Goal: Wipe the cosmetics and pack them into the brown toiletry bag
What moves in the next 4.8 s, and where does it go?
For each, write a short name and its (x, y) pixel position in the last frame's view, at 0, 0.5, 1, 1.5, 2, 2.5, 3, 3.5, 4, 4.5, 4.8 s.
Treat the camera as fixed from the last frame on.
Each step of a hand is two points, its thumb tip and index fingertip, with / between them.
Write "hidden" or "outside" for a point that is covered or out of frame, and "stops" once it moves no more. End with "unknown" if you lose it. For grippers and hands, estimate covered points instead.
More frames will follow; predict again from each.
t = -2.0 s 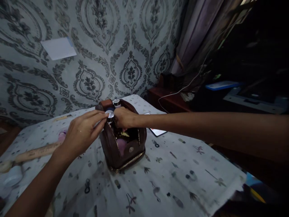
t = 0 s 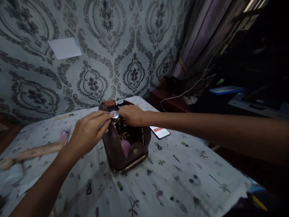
white wipe: hidden hidden hidden hidden hidden (3, 158) outside hidden hidden hidden hidden
small cream jar with yellow lid: (6, 164) (6, 164) (6, 164) (6, 164) (6, 164) (6, 164) (6, 164) (3, 165) outside (41, 163) (44, 163)
left hand: (110, 120)/(115, 117) (110, 121)/(116, 117) (112, 124)/(118, 120) (112, 125)/(119, 120) (107, 124)/(114, 116) outside/(18, 140) outside (10, 158)/(8, 155) outside (32, 168)/(38, 157) outside/(6, 180)
right hand: (124, 120)/(120, 117) (121, 120)/(119, 118) (123, 119)/(120, 117) (124, 118)/(120, 119) (125, 110)/(120, 111) (120, 212)/outside outside outside outside stops

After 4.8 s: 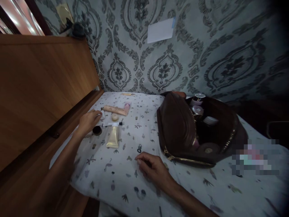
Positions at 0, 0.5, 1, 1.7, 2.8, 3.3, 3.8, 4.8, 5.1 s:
white wipe: hidden (99, 136) (142, 154) (139, 158) (141, 159) stops
black jar with gold lid: (97, 130) (106, 129) (149, 150) (146, 158) (148, 160) stops
pink-capped bottle: (197, 142) (197, 142) (197, 142) (197, 142) hidden hidden hidden (206, 130) (200, 126)
left hand: (103, 116)/(104, 115) (108, 125)/(110, 126) (148, 146)/(151, 143) (148, 146)/(147, 152) (151, 147)/(149, 157) (152, 149)/(150, 158) (152, 150)/(149, 158) stops
right hand: (136, 159)/(136, 165) (139, 158)/(135, 156) (154, 157)/(147, 146) (222, 137)/(221, 143) (198, 148)/(192, 138) (198, 144)/(193, 138) unknown

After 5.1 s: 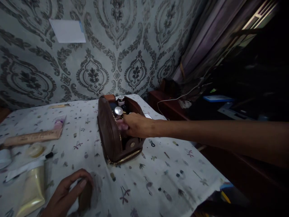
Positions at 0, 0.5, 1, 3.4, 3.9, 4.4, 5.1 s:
white wipe: (74, 203) (75, 202) (74, 203) (89, 191) (90, 195) (90, 200) (90, 201)
black jar with gold lid: (85, 195) (86, 195) (85, 196) (99, 197) (99, 197) (100, 198) (100, 201)
left hand: (87, 177)/(90, 186) (88, 176)/(90, 186) (89, 176)/(91, 187) (101, 182)/(103, 191) (102, 183)/(104, 191) (102, 184)/(104, 192) (103, 186)/(104, 193)
right hand: (127, 131)/(125, 128) (120, 129)/(121, 123) (123, 127)/(127, 126) unknown

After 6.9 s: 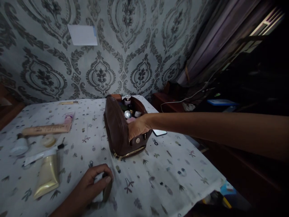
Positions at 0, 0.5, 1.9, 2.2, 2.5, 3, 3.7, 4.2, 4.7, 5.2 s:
white wipe: (99, 187) (98, 188) (98, 188) (99, 187) (99, 188) (99, 187) (98, 184) (123, 182) (122, 197) (128, 191)
black jar with gold lid: (107, 186) (107, 187) (107, 187) (107, 187) (107, 188) (108, 187) (108, 183) (132, 177) (128, 181) (138, 194)
left hand: (111, 175)/(110, 182) (109, 176)/(110, 180) (110, 175)/(110, 183) (111, 175)/(111, 182) (110, 174)/(110, 181) (111, 174)/(111, 182) (109, 166)/(109, 175) (124, 154)/(129, 163) (123, 157)/(124, 164) (132, 158)/(133, 166)
right hand: (127, 148)/(125, 149) (130, 147)/(122, 145) (133, 143)/(126, 139) (131, 145)/(124, 139) (131, 145)/(123, 140) (129, 143)/(123, 142) (138, 137)/(138, 143) (129, 197)/(126, 165) (128, 202)/(130, 172) (137, 198)/(130, 176)

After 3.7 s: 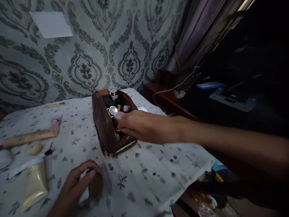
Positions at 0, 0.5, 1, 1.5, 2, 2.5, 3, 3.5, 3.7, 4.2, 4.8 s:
white wipe: (84, 187) (107, 182) (109, 197) (112, 191) (115, 180) hidden hidden hidden hidden hidden hidden
black jar with gold lid: (95, 184) (116, 176) (113, 180) (123, 192) (129, 188) (142, 125) (127, 121) (121, 130) (118, 131) (118, 131) hidden
left hand: (95, 167)/(98, 176) (107, 153)/(115, 161) (109, 156)/(111, 163) (115, 157)/(119, 164) (125, 152)/(128, 155) (114, 145)/(122, 133) (105, 149)/(122, 140) (107, 151)/(122, 142) (107, 150)/(121, 142) (107, 150)/(121, 142) (105, 151)/(121, 142)
right hand: (121, 133)/(122, 140) (112, 198)/(107, 165) (111, 203)/(114, 171) (124, 195)/(112, 176) (122, 203)/(123, 176) (138, 135)/(140, 114) (126, 129)/(119, 117) (123, 135)/(120, 131) (120, 134)/(117, 133) (121, 137)/(119, 135) (131, 125)/(126, 131)

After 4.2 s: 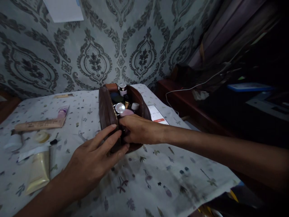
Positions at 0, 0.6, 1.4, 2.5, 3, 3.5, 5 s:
small cream jar with yellow lid: hidden (134, 133) hidden hidden hidden (124, 126) (94, 174)
left hand: (110, 153)/(126, 145) (107, 154)/(125, 146) (109, 153)/(125, 146) (107, 152)/(122, 146) (109, 152)/(123, 145) (109, 153)/(121, 145) (78, 162)/(98, 158)
right hand: (126, 139)/(124, 136) (139, 128)/(132, 133) (137, 139)/(136, 140) (136, 136)/(138, 141) (133, 141)/(135, 145) (129, 135)/(131, 142) (101, 188)/(103, 157)

